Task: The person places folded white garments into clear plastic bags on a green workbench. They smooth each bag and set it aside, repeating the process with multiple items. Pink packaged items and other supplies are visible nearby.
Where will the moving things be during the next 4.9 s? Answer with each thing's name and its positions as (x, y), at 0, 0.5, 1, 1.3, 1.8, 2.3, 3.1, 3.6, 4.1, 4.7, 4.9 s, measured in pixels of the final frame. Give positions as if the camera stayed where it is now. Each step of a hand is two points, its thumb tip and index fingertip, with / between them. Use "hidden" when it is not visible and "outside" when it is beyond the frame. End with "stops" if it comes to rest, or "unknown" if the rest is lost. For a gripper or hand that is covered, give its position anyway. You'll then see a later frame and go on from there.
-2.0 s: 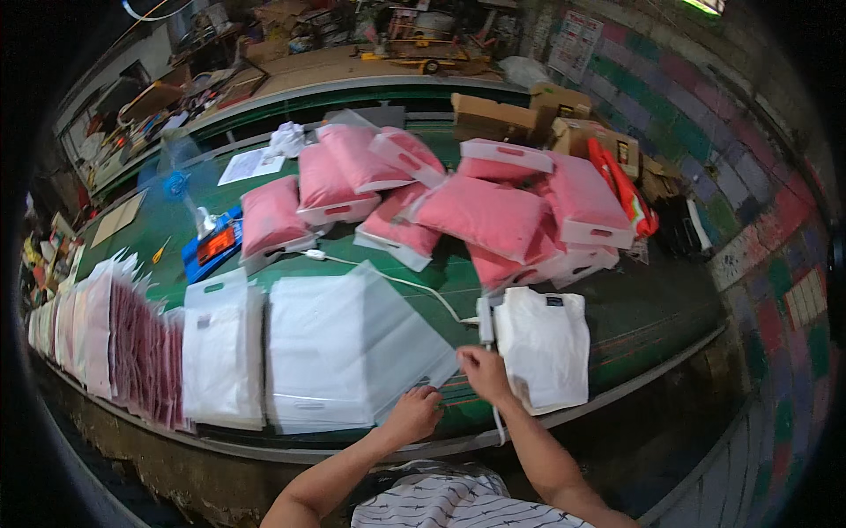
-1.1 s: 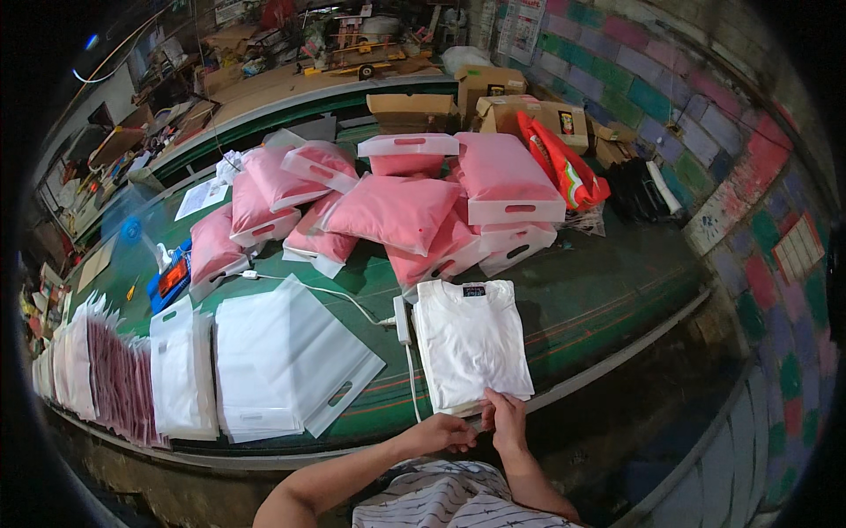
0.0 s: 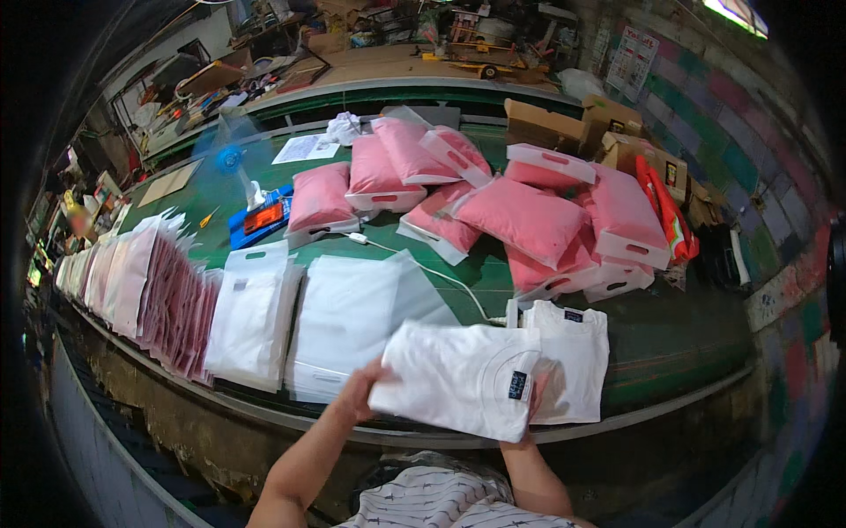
folded white T-shirt: (460, 379) (416, 352) (410, 340) (413, 338) (454, 393) (454, 412) (427, 338) (423, 341) (422, 338) stops
frosted plastic bag with handle: (403, 301) (403, 301) (403, 301) (403, 301) (402, 320) (409, 328) (427, 342) (429, 351) (428, 348) stops
left hand: (391, 368)/(405, 353) (394, 381)/(397, 375) (410, 380)/(409, 369) (411, 383)/(409, 372) (408, 387)/(414, 376) (396, 392)/(410, 373) (426, 416)/(445, 403) (411, 401)/(398, 390) (413, 408)/(408, 401) (410, 408)/(405, 399) (405, 405)/(403, 396)
right hand: (547, 375)/(518, 356) (461, 386)/(457, 381) (433, 396)/(433, 381) (424, 388)/(430, 374) (521, 425)/(512, 410) (517, 423)/(505, 408) (435, 382)/(444, 364) (426, 397)/(435, 365) (425, 397)/(438, 364) (425, 432)/(419, 414) (415, 420)/(408, 409)

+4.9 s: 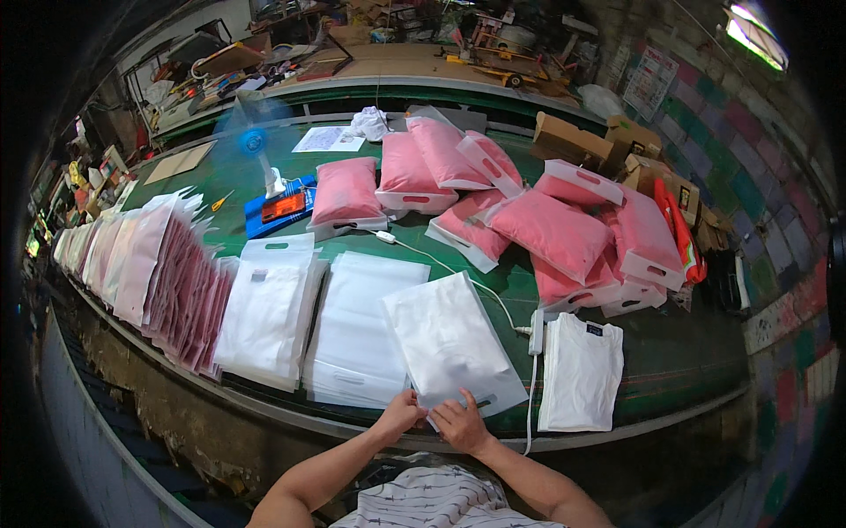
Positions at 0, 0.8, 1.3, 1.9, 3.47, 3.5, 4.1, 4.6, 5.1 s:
folded white T-shirt: (447, 339) (442, 344) (404, 430) (432, 363) (262, 314) stops
frosted plastic bag with handle: (452, 350) (447, 357) (404, 423) (430, 355) (264, 306) stops
frosted plastic bag with handle: (361, 329) (361, 329) (361, 329) (361, 329) (372, 333) (372, 332) (394, 327) (419, 325) (418, 322)
left hand: (428, 409)/(425, 400) (420, 400)/(420, 403) (425, 401)/(414, 391) (395, 386)/(381, 358) (376, 387)/(377, 380) (377, 387)/(377, 382) (428, 392)/(432, 380) (451, 398)/(449, 372) (511, 403)/(512, 386)
right hand: (438, 425)/(432, 413) (531, 389)/(527, 381) (475, 363)/(441, 354) (471, 377)/(475, 354) (404, 370)/(419, 372) (406, 370)/(419, 372) (456, 349)/(463, 332) (500, 354)/(508, 337) (569, 417)/(556, 430)

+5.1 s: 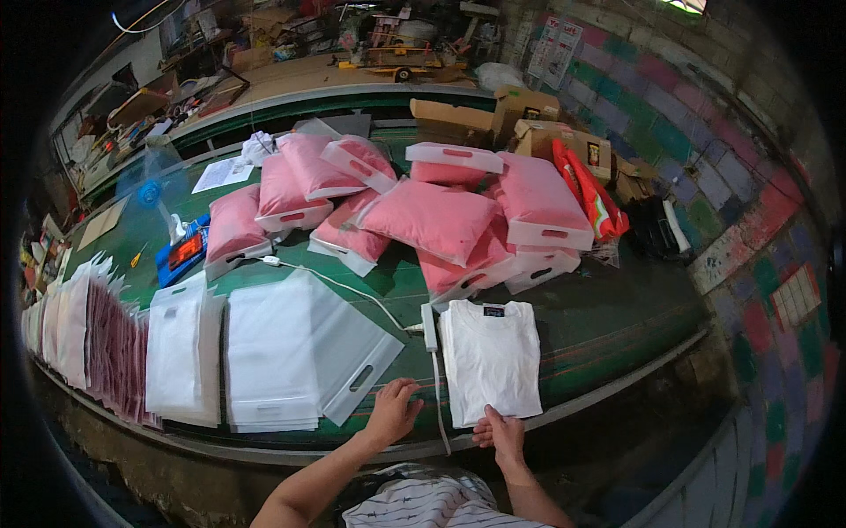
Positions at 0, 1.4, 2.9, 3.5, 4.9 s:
folded white T-shirt: (493, 362) (468, 382) (345, 368) (341, 370) (331, 353)
left hand: (419, 404)/(416, 386) (443, 400)/(449, 391) (335, 413)/(325, 393) (334, 415)/(327, 397) (338, 397)/(333, 384)
right hand: (488, 407)/(480, 423) (457, 403)/(446, 402) (412, 379)/(416, 368) (409, 373)/(410, 373) (363, 410)/(362, 390)

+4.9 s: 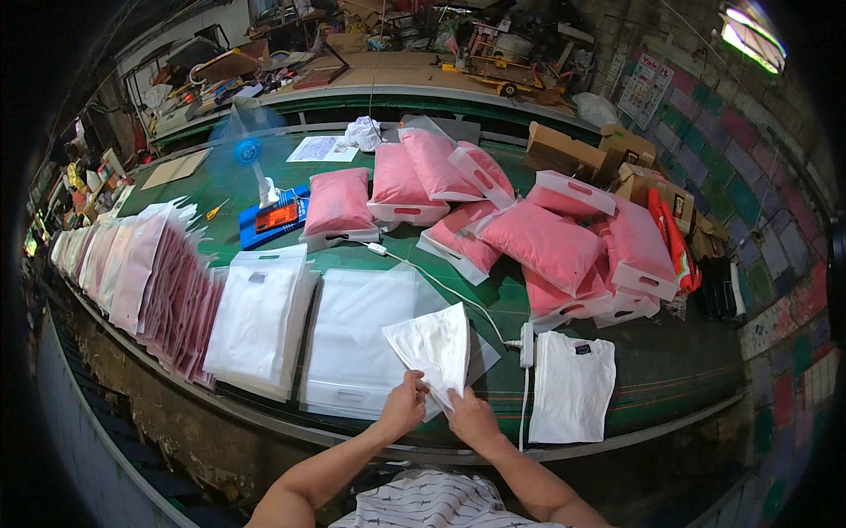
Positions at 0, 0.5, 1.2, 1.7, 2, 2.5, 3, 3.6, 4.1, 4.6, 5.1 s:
folded white T-shirt: (435, 352) (457, 371) (471, 411) (438, 357) (431, 358) (429, 359) (426, 350) (424, 349) (422, 348) (422, 348) (435, 353)
frosted plastic bag with handle: (407, 326) (407, 327) (418, 336) (434, 351) (437, 359) (438, 368) (435, 361) (434, 361) (432, 357) (430, 360) (433, 347)
left hand: (424, 395)/(421, 381) (430, 400)/(428, 387) (408, 405)/(419, 378) (447, 409)/(465, 388) (439, 435)/(451, 421) (419, 410)/(403, 398) (420, 414)/(406, 405) (421, 425)/(412, 414) (417, 417)/(412, 405) (407, 415)/(404, 402) (414, 365)/(435, 350)
right hand: (448, 411)/(451, 393) (516, 411)/(507, 394) (531, 419)/(518, 404) (472, 400)/(469, 392) (441, 398)/(447, 386) (434, 407)/(446, 376) (430, 403)/(442, 372) (456, 444)/(449, 427) (433, 428)/(425, 419) (506, 391)/(505, 388) (459, 341)/(425, 313)

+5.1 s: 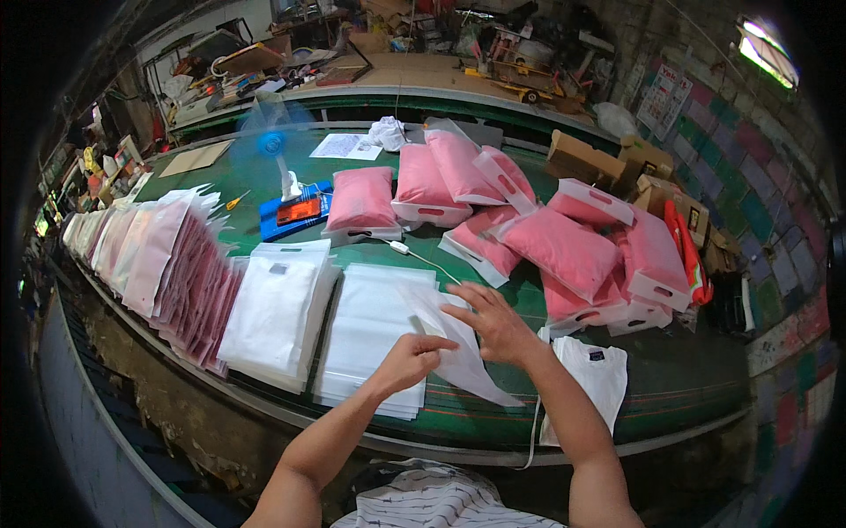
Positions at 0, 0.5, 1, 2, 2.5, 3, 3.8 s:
folded white T-shirt: (456, 351) (440, 346) (410, 372) (270, 315) stops
frosted plastic bag with handle: (453, 346) (434, 336) (408, 366) (273, 308) stops
folded white T-shirt: (588, 388) (588, 388) (588, 388) (588, 388) (584, 396) (580, 394) (542, 420)
left hand: (434, 362)/(455, 348) (364, 306)/(405, 310) (368, 395)/(378, 369) (280, 339)/(268, 312) (445, 398)/(450, 382) (546, 459)/(544, 454) (525, 414)/(528, 398)
right hand: (479, 341)/(448, 311) (469, 314)/(476, 307) (440, 355)/(447, 337) (326, 359)/(327, 335) (555, 425)/(559, 425) (569, 439)/(576, 436) (540, 423)/(522, 417)

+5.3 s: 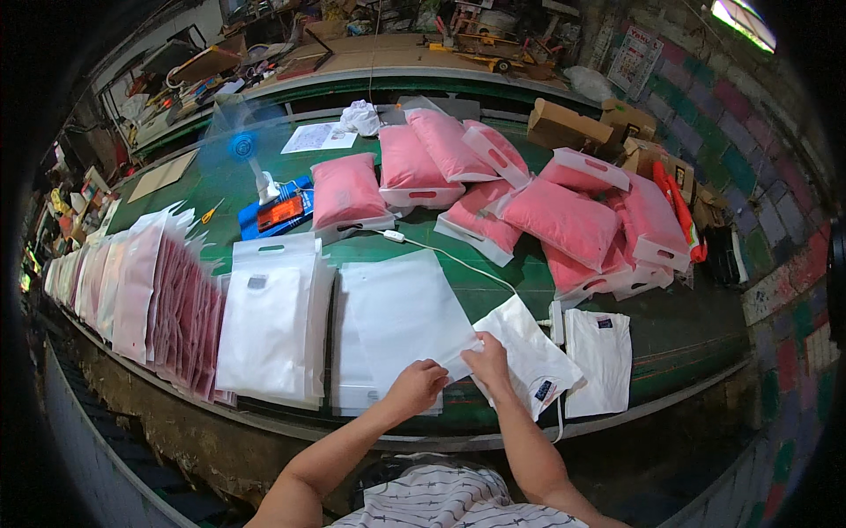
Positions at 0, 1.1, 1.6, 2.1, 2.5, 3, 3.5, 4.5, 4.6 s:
folded white T-shirt: (527, 354) (510, 363) (574, 367) (492, 362) (493, 345) (501, 350) (507, 377) (495, 368) (484, 356)
frosted plastic bag with handle: (403, 323) (411, 322) (411, 322) (411, 322) (411, 322) (413, 319) (422, 313) (450, 335) (464, 344)
left hand: (445, 381)/(445, 376) (506, 401)/(497, 396) (525, 401)/(523, 377) (460, 397)/(453, 395) (494, 387)/(486, 388) (433, 382)/(432, 379) (431, 379)/(438, 371) (457, 403)/(486, 371) (476, 411)/(508, 381)
right hand: (461, 350)/(471, 334) (550, 372)/(554, 364) (611, 365)/(607, 360) (519, 389)/(518, 385) (490, 407)/(500, 393) (519, 396)/(520, 384) (561, 417)/(556, 403) (534, 411)/(532, 402) (519, 400)/(520, 395)

